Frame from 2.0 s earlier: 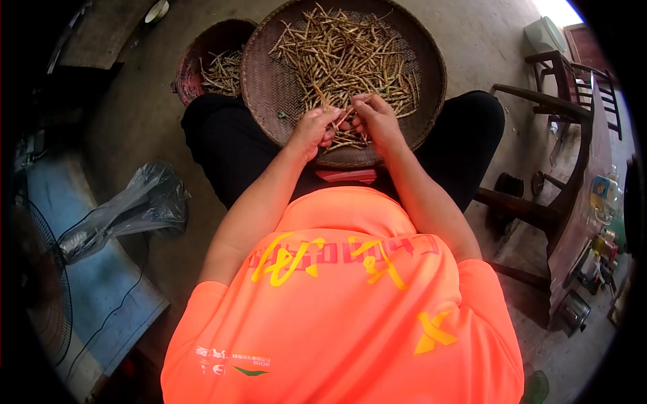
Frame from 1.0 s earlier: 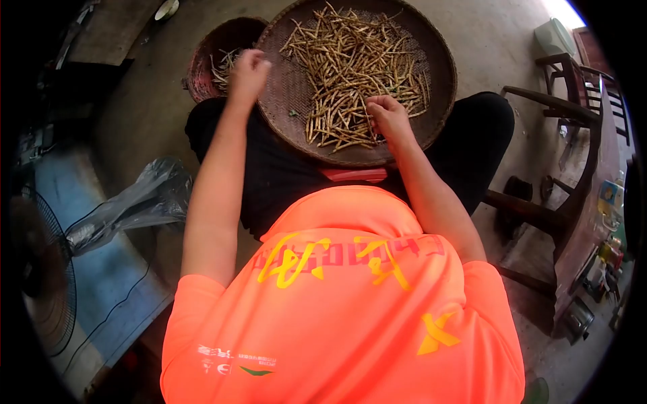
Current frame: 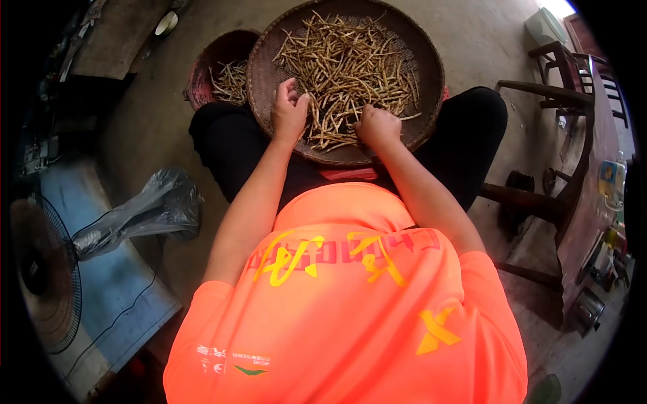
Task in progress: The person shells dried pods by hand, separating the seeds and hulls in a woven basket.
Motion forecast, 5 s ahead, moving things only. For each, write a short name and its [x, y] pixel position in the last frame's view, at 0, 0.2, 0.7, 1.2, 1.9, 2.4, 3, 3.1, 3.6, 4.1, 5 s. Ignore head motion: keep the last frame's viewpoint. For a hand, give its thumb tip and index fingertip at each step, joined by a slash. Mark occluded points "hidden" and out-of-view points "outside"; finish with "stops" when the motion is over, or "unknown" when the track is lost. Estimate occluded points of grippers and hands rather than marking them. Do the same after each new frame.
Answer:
dried bean pod: hidden [356, 123] [341, 137] [341, 142] [338, 147] [342, 134] [340, 132] [340, 131] [338, 128] stops
left hand: [305, 93]/[295, 82] [316, 104]/[312, 95] [337, 121]/[339, 124] [344, 129]/[342, 133] [343, 131]/[338, 135] [341, 124]/[339, 130] [337, 125]/[338, 128] stops
right hand: [359, 123]/[369, 118] [360, 122]/[369, 120] [347, 118]/[346, 119] [345, 120]/[344, 124] [345, 121]/[344, 129] [347, 119]/[345, 125] [346, 120]/[344, 126] [346, 120]/[344, 126] [343, 122]/[343, 125] [350, 113]/[346, 124] [350, 108]/[353, 117]

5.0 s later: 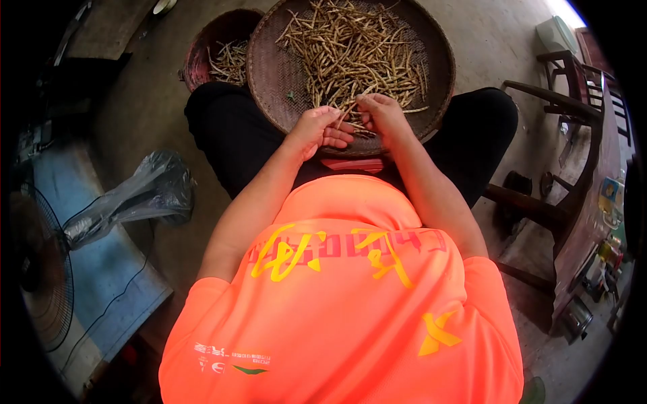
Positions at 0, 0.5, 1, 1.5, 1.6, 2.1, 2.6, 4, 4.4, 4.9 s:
left hand: [341, 112]/[345, 117] [338, 113]/[341, 117] [269, 50]/[267, 48] [343, 111]/[338, 107] [341, 113]/[337, 110] [352, 114]/[345, 110] [347, 110]/[348, 108] [346, 110]/[347, 116] [344, 111]/[342, 118] [342, 115]/[338, 121]
right hand: [357, 96]/[359, 106] [358, 94]/[358, 102] [366, 95]/[364, 96] [363, 111]/[363, 98] [361, 113]/[360, 98] [356, 99]/[355, 102] [357, 97]/[355, 103] [354, 106]/[353, 111] [348, 108]/[348, 112] [349, 111]/[345, 110]

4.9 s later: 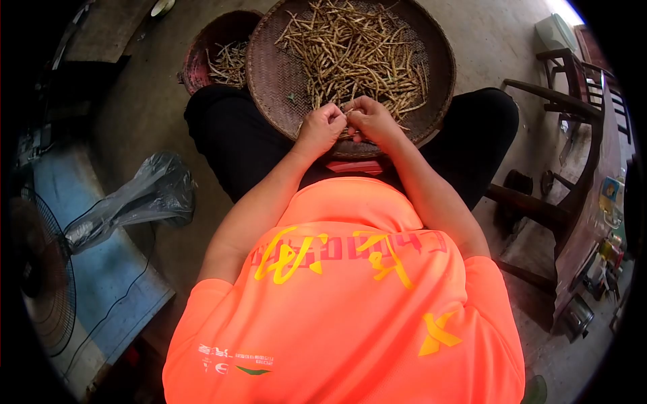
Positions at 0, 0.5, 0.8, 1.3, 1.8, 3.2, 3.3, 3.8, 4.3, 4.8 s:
dried bean pod: [346, 110] [346, 109] [345, 106] [344, 104] [340, 104] [350, 98] [350, 98] [347, 98] [348, 102] [348, 104]
left hand: [343, 116]/[339, 123] [342, 113]/[340, 119] [343, 109]/[342, 115] [339, 105]/[340, 111] [338, 104]/[338, 112] [344, 109]/[345, 111] [344, 110]/[344, 111] [348, 116]/[346, 117] stops
right hand: [350, 112]/[346, 111] [357, 103]/[355, 102] [349, 105]/[347, 109] [350, 103]/[348, 109] [345, 109]/[349, 106] [354, 105]/[352, 108] [351, 106]/[349, 108] [351, 108]/[349, 110] stops

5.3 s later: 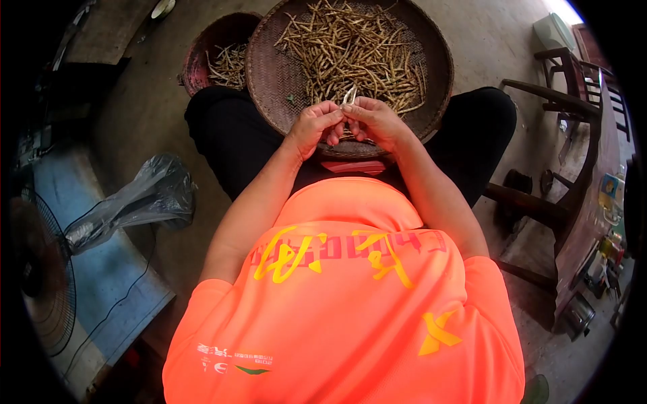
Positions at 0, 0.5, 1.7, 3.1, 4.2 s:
left hand: [341, 110]/[342, 117] [335, 106]/[337, 113] [346, 111]/[344, 117] [333, 106]/[334, 106] [346, 115]/[344, 115]

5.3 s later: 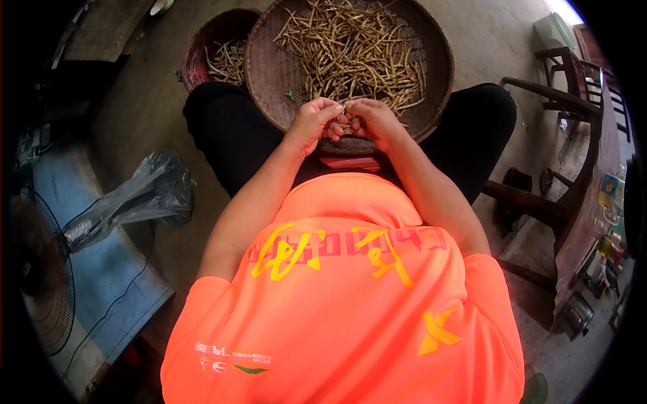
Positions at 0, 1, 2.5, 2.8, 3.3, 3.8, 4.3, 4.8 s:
dried bean pod: [343, 107] [342, 105] [341, 107] [309, 94] hidden hidden hidden hidden
dried bean pod: hidden hidden hidden hidden hidden [339, 75] [341, 94] [337, 102]
left hand: [339, 105]/[339, 108] [341, 104]/[341, 111] [337, 103]/[340, 112] [299, 73]/[302, 79] [245, 41]/[245, 37] [337, 82]/[336, 73] [332, 88]/[330, 89] [329, 88]/[328, 93]
right hand: [349, 105]/[346, 108] [348, 103]/[346, 108] [347, 105]/[345, 108] [356, 100]/[352, 97] [360, 99]/[356, 97] [363, 99]/[358, 97] [356, 94]/[353, 93] [341, 103]/[338, 102]

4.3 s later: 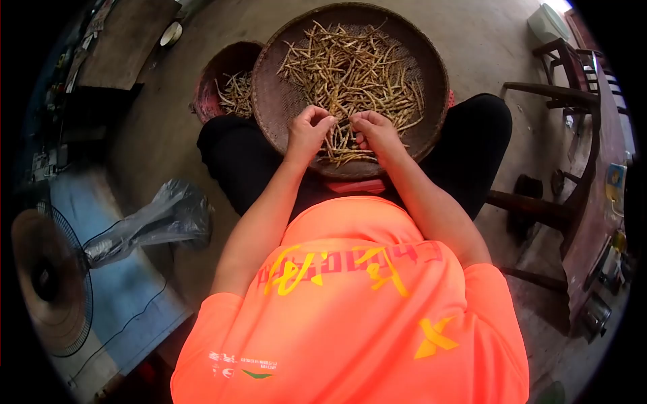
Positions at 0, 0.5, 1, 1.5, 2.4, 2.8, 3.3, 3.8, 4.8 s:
dried bean pod: [341, 121] [337, 130] [359, 115] [360, 130] hidden hidden hidden hidden hidden
dried bean pod: hidden hidden hidden hidden hidden hidden hidden [378, 52] [296, 49]
left hand: [332, 117]/[330, 118] [328, 117]/[328, 121] [281, 98]/[286, 107] [186, 78]/[191, 80] [373, 37]/[370, 31] [352, 33]/[353, 31] [365, 31]/[361, 29] [380, 49]/[374, 45] [270, 37]/[272, 40]
right hand: [354, 120]/[352, 119] [340, 131]/[339, 129] [360, 124]/[360, 117] [361, 136]/[365, 125] [409, 14]/[402, 14] [436, 9]/[426, 7] [454, 16]/[444, 13] [456, 19]/[447, 16] [418, 21]/[410, 19]

